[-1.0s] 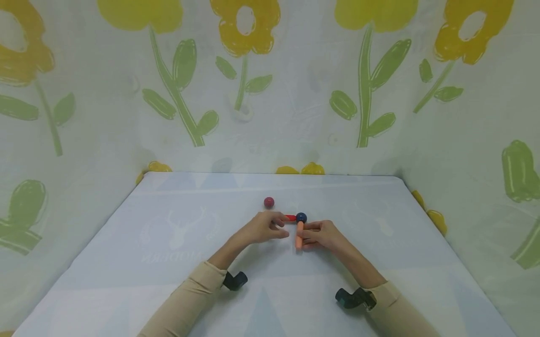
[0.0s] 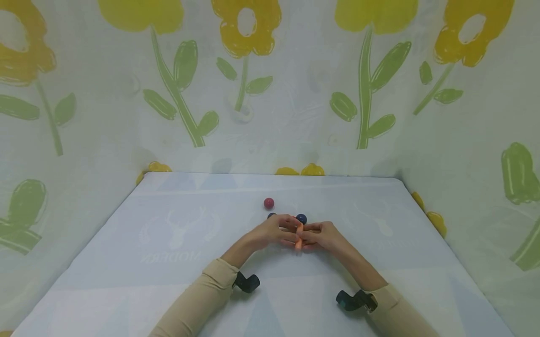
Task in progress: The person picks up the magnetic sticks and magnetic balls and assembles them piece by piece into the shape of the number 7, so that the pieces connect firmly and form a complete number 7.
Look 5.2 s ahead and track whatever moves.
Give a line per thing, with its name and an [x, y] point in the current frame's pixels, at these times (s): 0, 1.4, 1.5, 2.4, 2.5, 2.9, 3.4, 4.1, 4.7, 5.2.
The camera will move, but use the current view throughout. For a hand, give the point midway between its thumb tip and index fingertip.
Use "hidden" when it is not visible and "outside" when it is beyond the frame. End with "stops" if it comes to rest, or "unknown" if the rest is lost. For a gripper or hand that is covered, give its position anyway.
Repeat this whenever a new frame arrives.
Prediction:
yellow-green magnetic stick: hidden hidden hidden [330, 236] [330, 236] [328, 235] [328, 235] [328, 234] [323, 234] [318, 240]
right hand: [298, 231] [312, 227] [316, 224] [325, 229] [325, 229] [325, 231] [326, 235] [326, 237] [320, 235] [314, 239]

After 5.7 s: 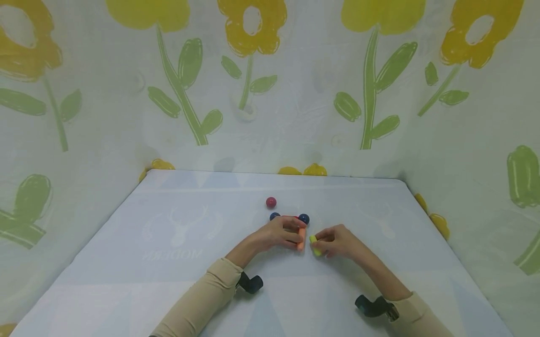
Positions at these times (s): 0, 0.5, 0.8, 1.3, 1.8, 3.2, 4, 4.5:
yellow-green magnetic stick: [316, 246] [310, 252] [308, 254] [307, 259] [303, 263] [300, 262] stops
right hand: [312, 245] [308, 250] [306, 253] [304, 256] [300, 260] [297, 258] stops

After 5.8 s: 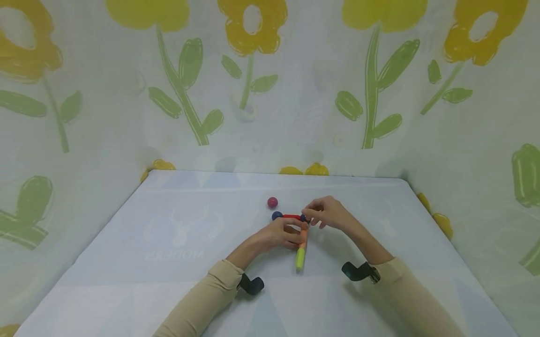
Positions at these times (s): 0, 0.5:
right hand: [302, 214] [294, 206]

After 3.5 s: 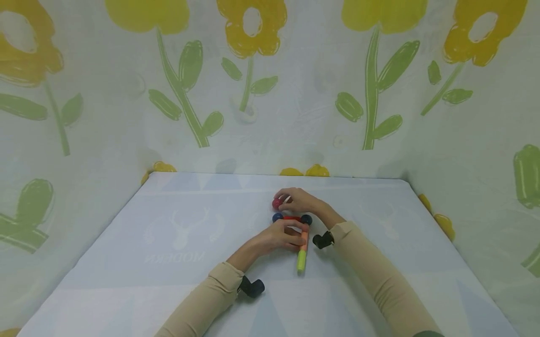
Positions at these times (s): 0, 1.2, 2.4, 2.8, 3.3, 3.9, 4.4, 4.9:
red magnetic ball: [278, 203] [302, 197] [306, 221] [303, 235] [299, 251] [295, 265] [294, 272] [296, 274]
right hand: [275, 206] [298, 199] [305, 224] [301, 238] [297, 254] [292, 268] [291, 275] [293, 278]

